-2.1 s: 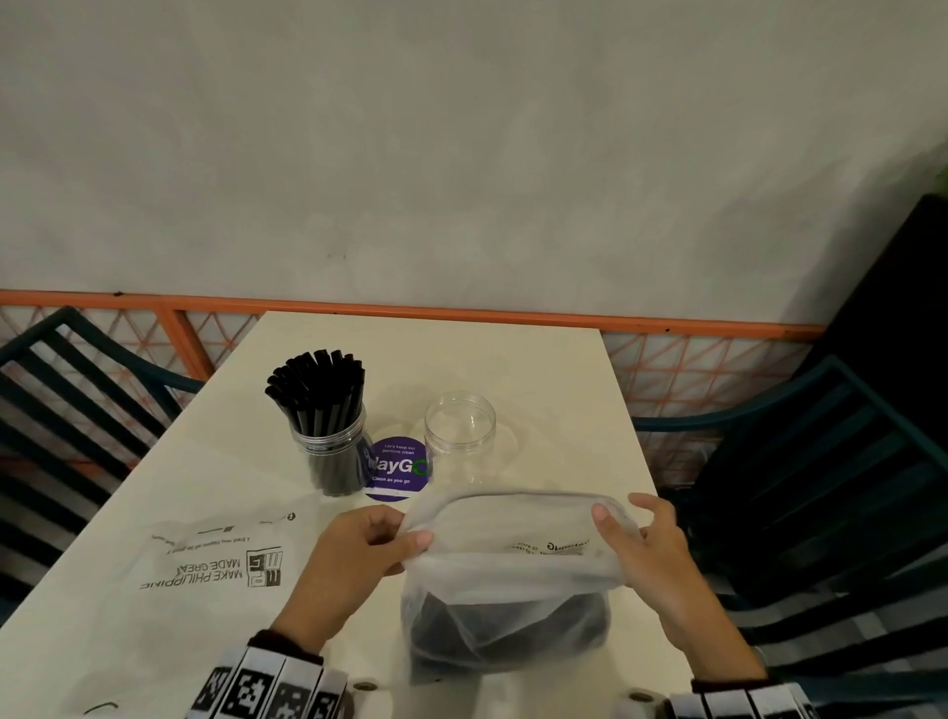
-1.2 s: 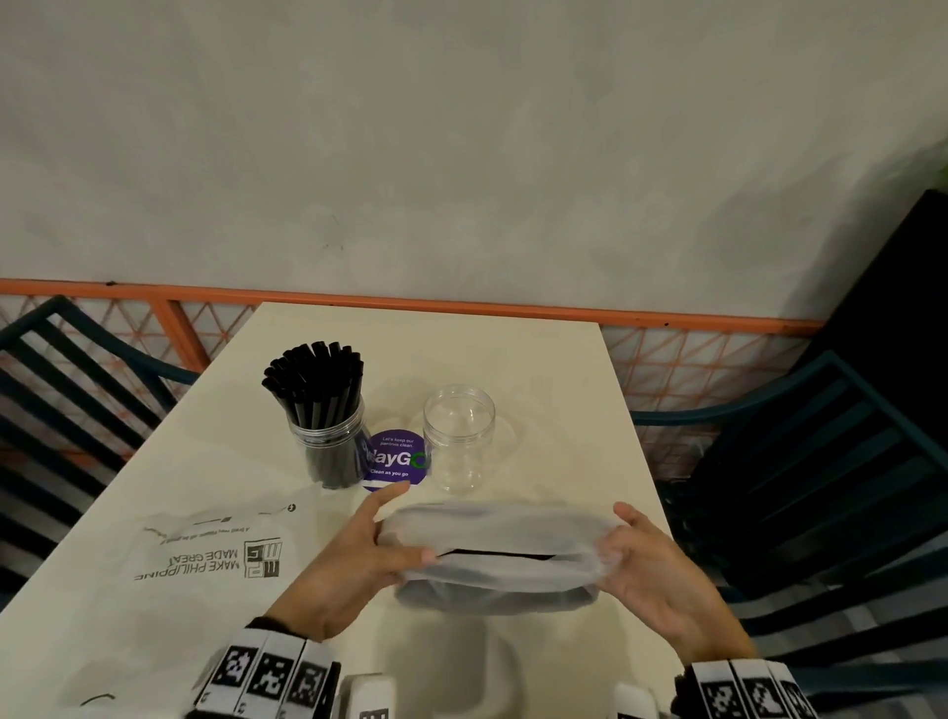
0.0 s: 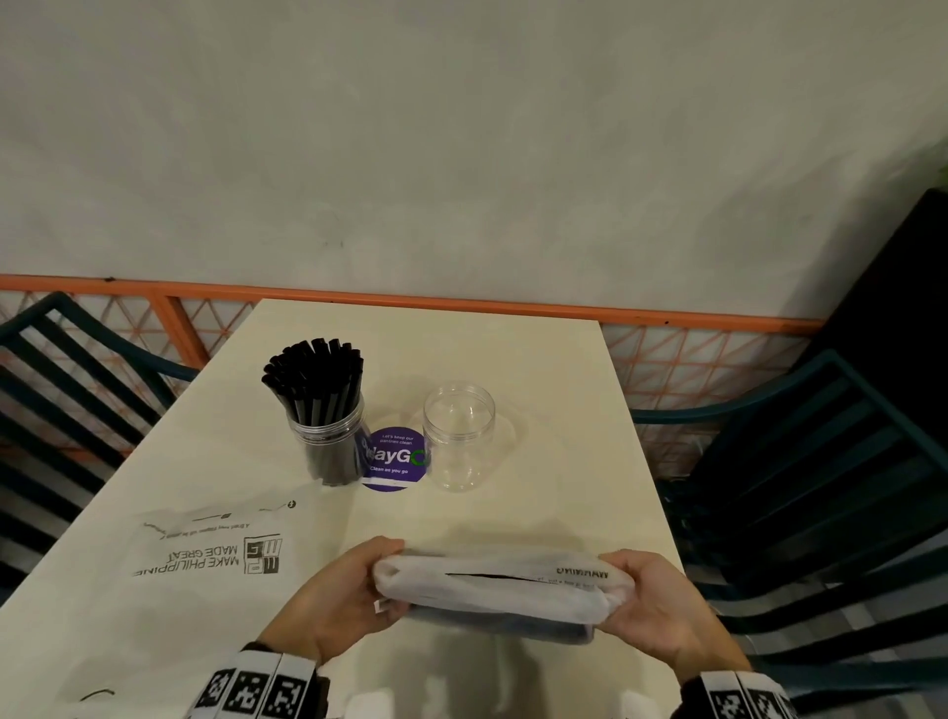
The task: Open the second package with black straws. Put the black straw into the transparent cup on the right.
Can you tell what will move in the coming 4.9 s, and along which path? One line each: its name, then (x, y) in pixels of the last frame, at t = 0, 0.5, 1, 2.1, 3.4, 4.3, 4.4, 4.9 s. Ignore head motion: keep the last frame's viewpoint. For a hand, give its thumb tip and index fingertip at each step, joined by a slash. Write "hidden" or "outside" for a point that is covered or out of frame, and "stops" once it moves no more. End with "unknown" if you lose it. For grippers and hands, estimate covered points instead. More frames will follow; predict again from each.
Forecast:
translucent white plastic straw package: (501, 592) (493, 589) (492, 591) (469, 580) (494, 551) (476, 543) (483, 544) (473, 539)
bundle of thin black straws: (496, 623) (492, 619) (484, 624) (467, 577) (525, 548) (527, 530) (533, 530) (527, 523)
left hand: (408, 550)/(421, 557) (419, 572)/(398, 578) (405, 577)/(389, 569) (412, 545)/(447, 518) (422, 515)/(417, 527) (433, 514)/(451, 501) (446, 528)/(457, 504) (437, 525)/(449, 493)
right hand: (589, 561)/(558, 556) (578, 542)/(576, 540) (600, 576)/(608, 559) (505, 568)/(499, 553) (499, 532)/(503, 516) (491, 554)/(509, 489) (494, 552)/(518, 482) (493, 558)/(525, 488)

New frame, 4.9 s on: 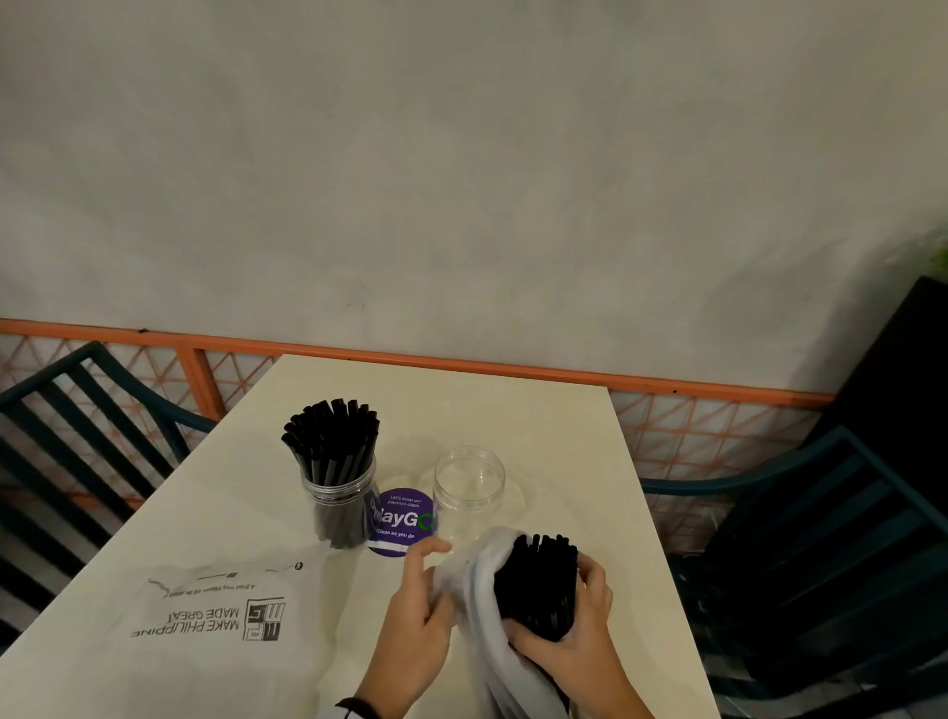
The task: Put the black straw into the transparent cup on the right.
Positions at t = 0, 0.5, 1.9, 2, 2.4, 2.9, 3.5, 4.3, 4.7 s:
translucent white plastic straw package: (481, 615) (469, 622) (495, 642) (491, 639) (493, 636) (521, 658) (509, 685) (521, 626) (580, 383)
bundle of thin black straws: (538, 600) (530, 612) (504, 571) (494, 569) (489, 559) (507, 572) (547, 590) (510, 578) (503, 427)
left hand: (445, 597)/(459, 564) (445, 589)/(446, 595) (481, 627)/(454, 622) (482, 628)/(455, 625) (504, 682)/(511, 648) (538, 590)/(555, 531) (549, 575)/(571, 534) (513, 541)/(532, 503) (492, 468)/(454, 406)
right hand: (502, 638)/(536, 563) (508, 698)/(519, 568) (509, 638)/(551, 620) (507, 646)/(533, 617) (507, 648)/(525, 586) (514, 651)/(522, 601) (503, 694)/(554, 615) (522, 625)/(523, 570) (560, 431)/(541, 396)

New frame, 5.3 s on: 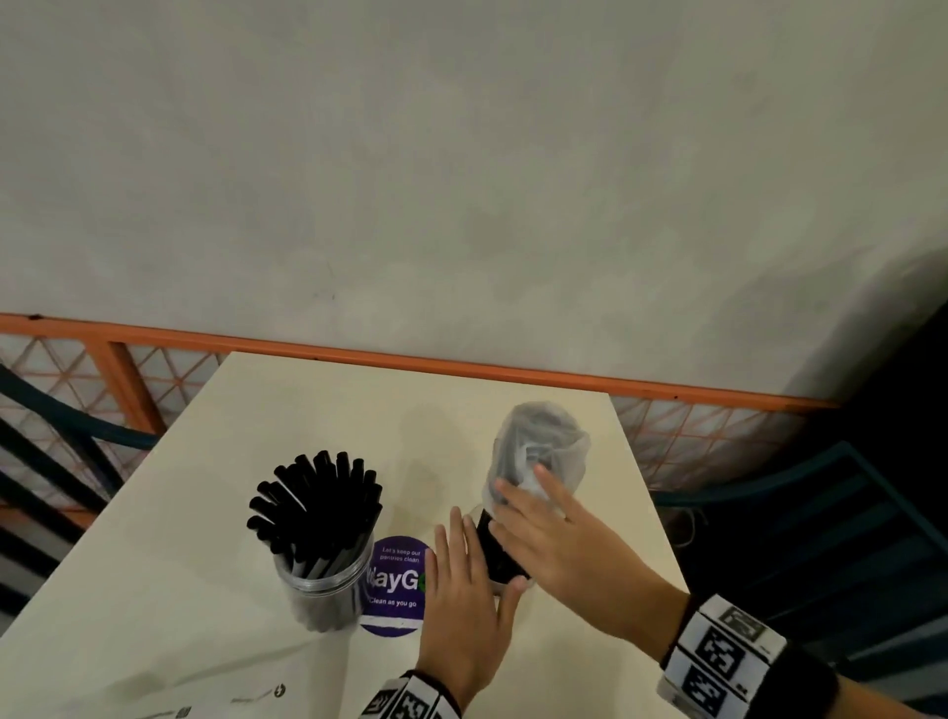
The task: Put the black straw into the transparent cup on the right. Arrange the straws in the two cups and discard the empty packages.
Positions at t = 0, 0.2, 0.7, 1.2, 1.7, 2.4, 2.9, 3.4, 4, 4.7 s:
translucent white plastic straw package: (538, 452) (527, 471) (518, 459) (501, 446) outside outside outside outside outside outside
left hand: (519, 568)/(471, 534) (506, 578)/(469, 492) (469, 503)/(495, 464) (475, 464)/(477, 455) outside/(402, 712) outside outside outside outside outside
right hand: (531, 563)/(508, 520) (516, 574)/(485, 547) (581, 543)/(526, 522) (590, 501)/(608, 416) outside/(464, 706) outside outside outside outside outside

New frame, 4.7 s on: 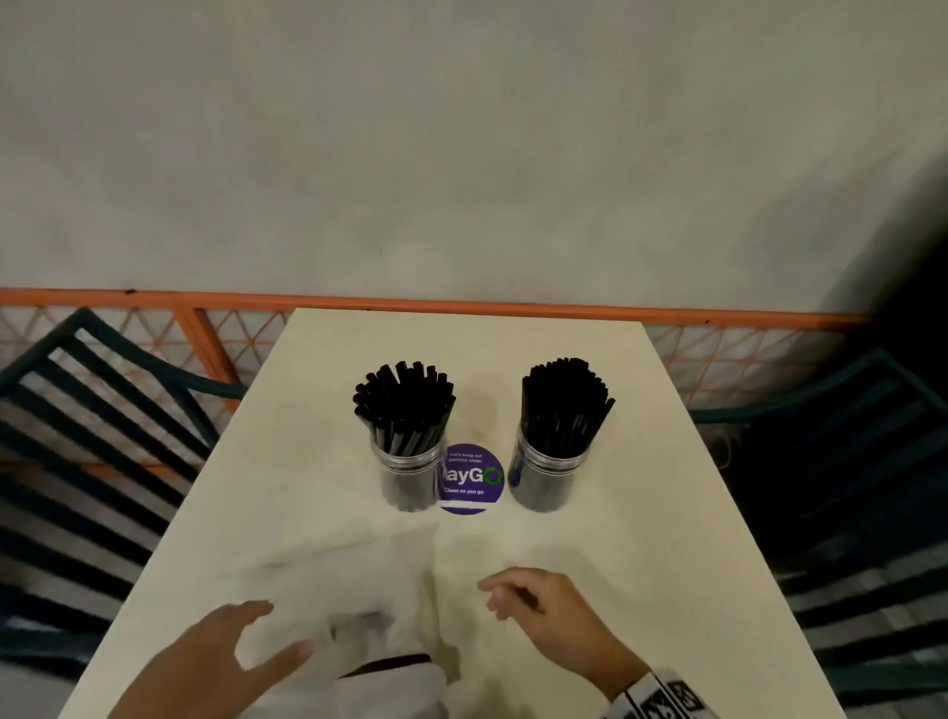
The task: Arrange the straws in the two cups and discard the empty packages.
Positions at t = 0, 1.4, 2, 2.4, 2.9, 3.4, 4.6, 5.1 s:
left hand: (323, 650)/(284, 595) (595, 441)/(552, 356) (607, 432)/(570, 382) (603, 433)/(569, 390) (553, 487)/(503, 411) (417, 468)/(364, 413) (438, 423)/(404, 363) (358, 479)/(342, 422)
right hand: (490, 588)/(473, 594) (544, 449)/(571, 370) (548, 426)/(551, 385) (544, 429)/(546, 392) (566, 522)/(590, 488) (414, 470)/(453, 392) (384, 433)/(406, 367) (418, 486)/(459, 426)

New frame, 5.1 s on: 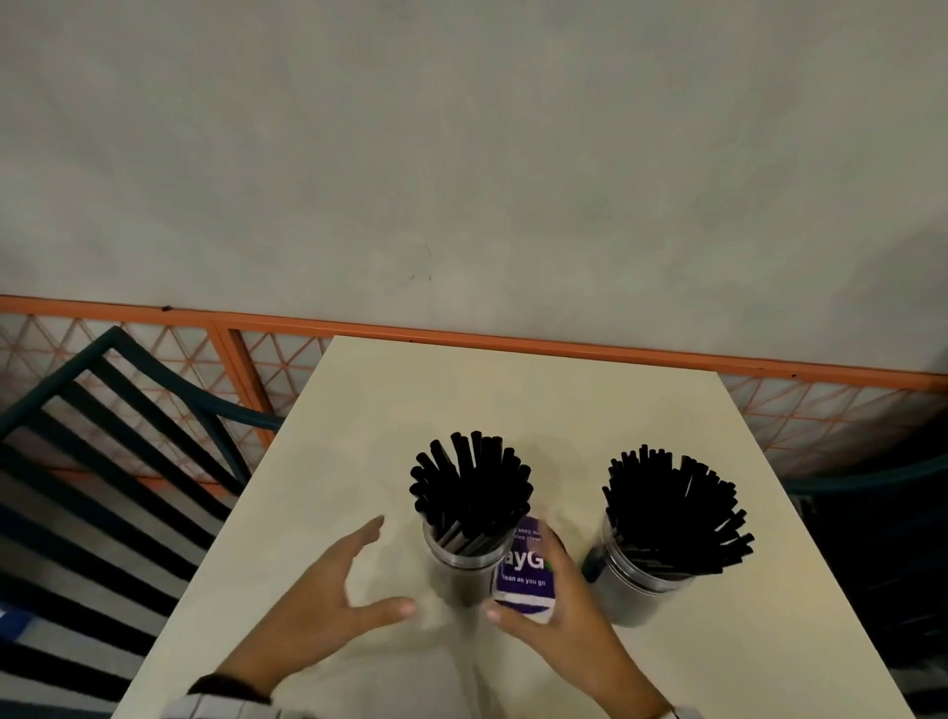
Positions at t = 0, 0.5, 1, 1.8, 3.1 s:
translucent white plastic straw package: (407, 689) outside outside outside outside
left hand: (413, 609)/(388, 504) outside outside outside outside
right hand: (485, 614)/(527, 515) outside outside outside outside

